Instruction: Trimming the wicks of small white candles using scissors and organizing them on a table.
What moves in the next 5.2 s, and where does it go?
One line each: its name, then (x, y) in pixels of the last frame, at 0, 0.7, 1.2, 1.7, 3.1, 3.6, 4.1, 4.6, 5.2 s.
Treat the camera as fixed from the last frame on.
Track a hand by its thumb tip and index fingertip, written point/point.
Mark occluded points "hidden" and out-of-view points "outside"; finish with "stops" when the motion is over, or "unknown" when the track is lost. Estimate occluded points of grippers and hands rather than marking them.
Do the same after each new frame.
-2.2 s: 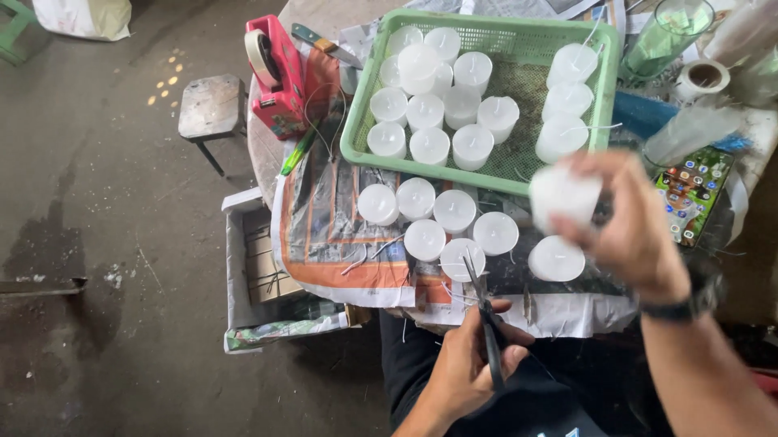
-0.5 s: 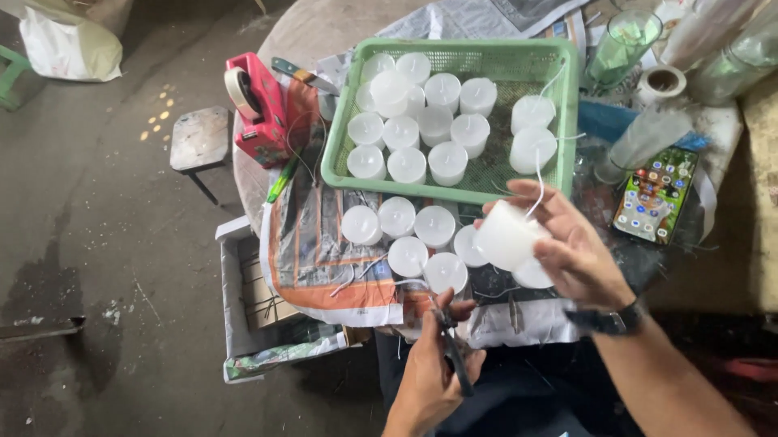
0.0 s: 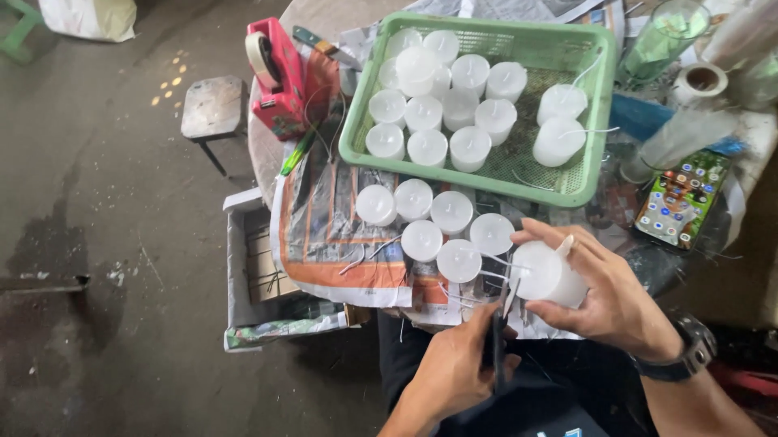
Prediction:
black-handled scissors: (500, 325) (470, 309) (452, 328) (453, 325) (489, 328) (492, 330) (509, 323) (488, 306) (456, 324)
small white candle: (547, 274) (554, 195) (526, 27) (539, 66) (545, 65) stops
small white candle: (562, 103) (562, 103) (562, 103) (562, 103) (545, 308) (571, 260) (556, 287) (538, 263) (503, 160)
left hand: (511, 363)/(508, 304) (502, 335)/(493, 305) (488, 357)/(476, 316) (486, 351)/(474, 312) (530, 347)/(493, 287) (535, 360)/(502, 291) (535, 358)/(512, 301) (528, 331)/(517, 309) (496, 346)/(481, 310)
right hand: (526, 304)/(526, 221) (535, 214)/(563, 158) (514, 38)/outside (536, 57)/(564, 29) (547, 263)/(514, 247) (580, 279)/(542, 227) (527, 322)/(532, 243) (517, 285)/(538, 227) (520, 143)/(523, 102)

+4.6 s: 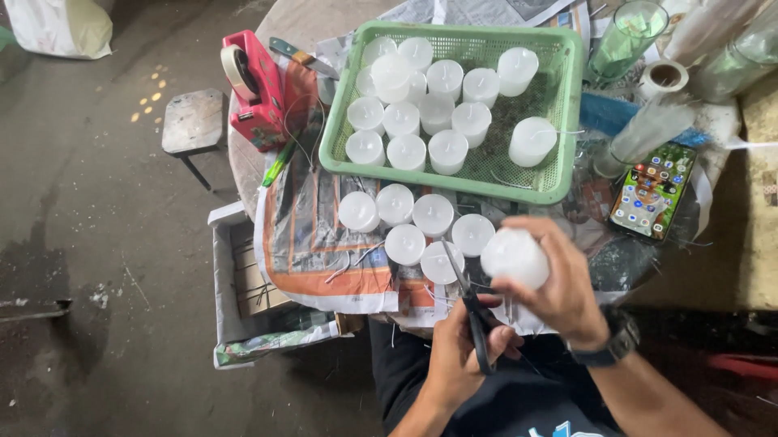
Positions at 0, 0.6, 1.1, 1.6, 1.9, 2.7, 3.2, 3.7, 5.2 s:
black-handled scissors: (470, 303) (440, 323) (418, 301) (459, 304) (466, 321) (482, 314) (456, 314) (425, 326) (405, 320)
small white candle: (514, 259) (480, 159) stops
small white candle: (531, 141) (525, 137) (515, 284) (503, 312) (541, 278) (526, 284) (534, 184) (508, 127) (508, 127)
small white candle: (533, 247) (533, 247) (533, 247) (533, 247) (533, 247) (533, 247) (533, 247) (532, 251) (514, 93)
left hand: (509, 326)/(499, 305) (479, 343)/(465, 308) (449, 336)/(443, 274) (499, 347)/(481, 288) (499, 367)/(471, 304) (506, 350)/(495, 312) (493, 343)/(473, 300) (461, 344)/(444, 306) (438, 336)/(424, 300)
right hand: (496, 281)/(515, 223) (495, 141)/(497, 101) (523, 313)/(483, 248) (505, 340)/(489, 274) (552, 296)/(513, 231) (512, 309)/(501, 248) (519, 209)/(536, 154) (525, 237)/(537, 190) (472, 200)/(477, 163)

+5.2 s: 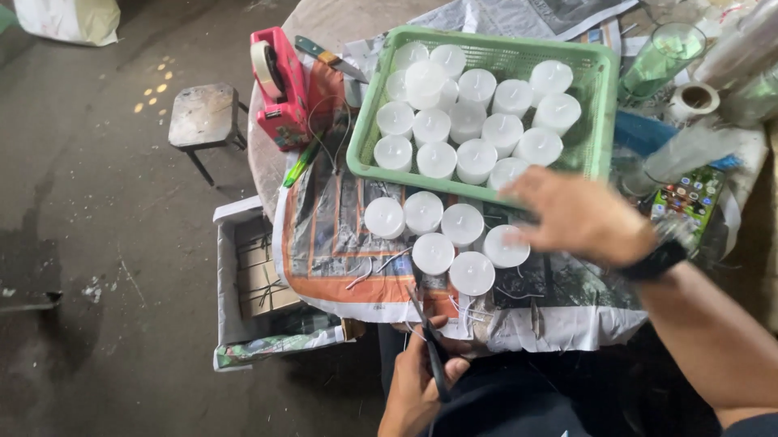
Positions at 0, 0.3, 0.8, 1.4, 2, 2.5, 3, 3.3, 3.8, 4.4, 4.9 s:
black-handled scissors: (429, 340) (431, 324) (433, 341) (422, 335) (439, 333) (435, 329) (435, 340) (406, 339) (407, 336) (425, 339) (433, 341)
small white candle: (550, 80) (550, 80) (550, 80) (505, 68) (483, 64) stops
small white candle: (506, 245) (508, 261) (561, 184) stops
small white candle: (433, 252) (433, 252) (433, 252) (433, 252) (433, 252) (433, 252) (425, 262) (424, 261) (528, 69) (527, 77) (527, 77)
left hand: (467, 359)/(448, 320) (471, 348)/(451, 306) (472, 360)/(453, 317) (458, 355)/(441, 316) (479, 360)/(460, 320) (475, 356)/(456, 317) (478, 366)/(458, 320) (448, 362)/(429, 321) (450, 358)/(431, 319) (469, 362)/(449, 321) (474, 362)/(456, 322)
right hand: (501, 220)/(506, 182) (509, 297)/(491, 240) (550, 173)/(564, 131) (523, 65)/(528, 53) (492, 90)/(486, 61) (455, 190)/(437, 162) (424, 285)/(426, 253) (424, 281)/(415, 242) (517, 79)/(530, 43) (466, 254)/(440, 200) (468, 255)/(458, 201)

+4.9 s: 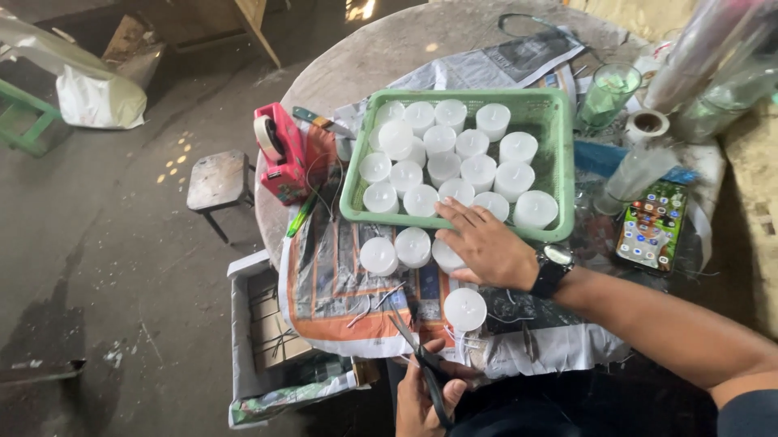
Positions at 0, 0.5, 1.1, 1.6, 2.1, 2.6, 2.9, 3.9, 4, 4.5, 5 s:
black-handled scissors: (424, 362) (407, 345) (388, 329) (398, 347) (399, 345) (405, 354) (393, 364) (515, 367) (520, 360) (509, 351) (322, 270)
small white candle: (447, 254) (512, 110) (526, 120) stops
small white candle: (464, 308) (464, 308) (464, 308) (489, 125) stops
small white candle: (378, 256) (378, 256) (378, 256) (378, 256) (378, 256) (372, 263) (392, 234) (438, 148) stops
left hand: (462, 378)/(446, 344) (450, 370)/(434, 337) (436, 355)/(423, 326) (443, 369)/(430, 335) (448, 370)/(433, 333) (453, 377)/(438, 341) (443, 382)/(429, 345) outside/(533, 349) outside/(538, 358) (489, 408)/(495, 364) (337, 291)/(328, 282)
right hand: (456, 281)/(440, 232) (503, 132)/(522, 85) (460, 321)/(430, 270) (480, 143)/(479, 109) (387, 275)/(356, 238) (377, 284)/(358, 260) (400, 254)/(384, 228) (586, 293)/(549, 261) (545, 350)/(505, 328) (516, 342)/(485, 340) (403, 325)/(383, 298)

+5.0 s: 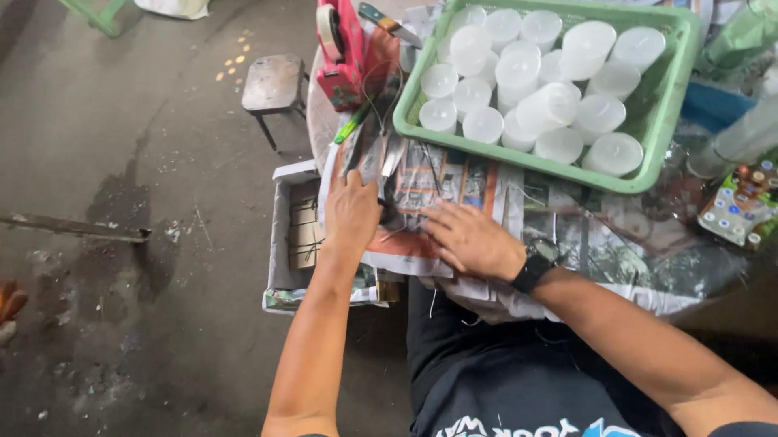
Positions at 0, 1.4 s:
black-handled scissors: (368, 182) (415, 186)
left hand: (378, 209)/(371, 198) (577, 306)/(569, 241)
right hand: (440, 253)/(424, 223) (721, 249)/(652, 220)

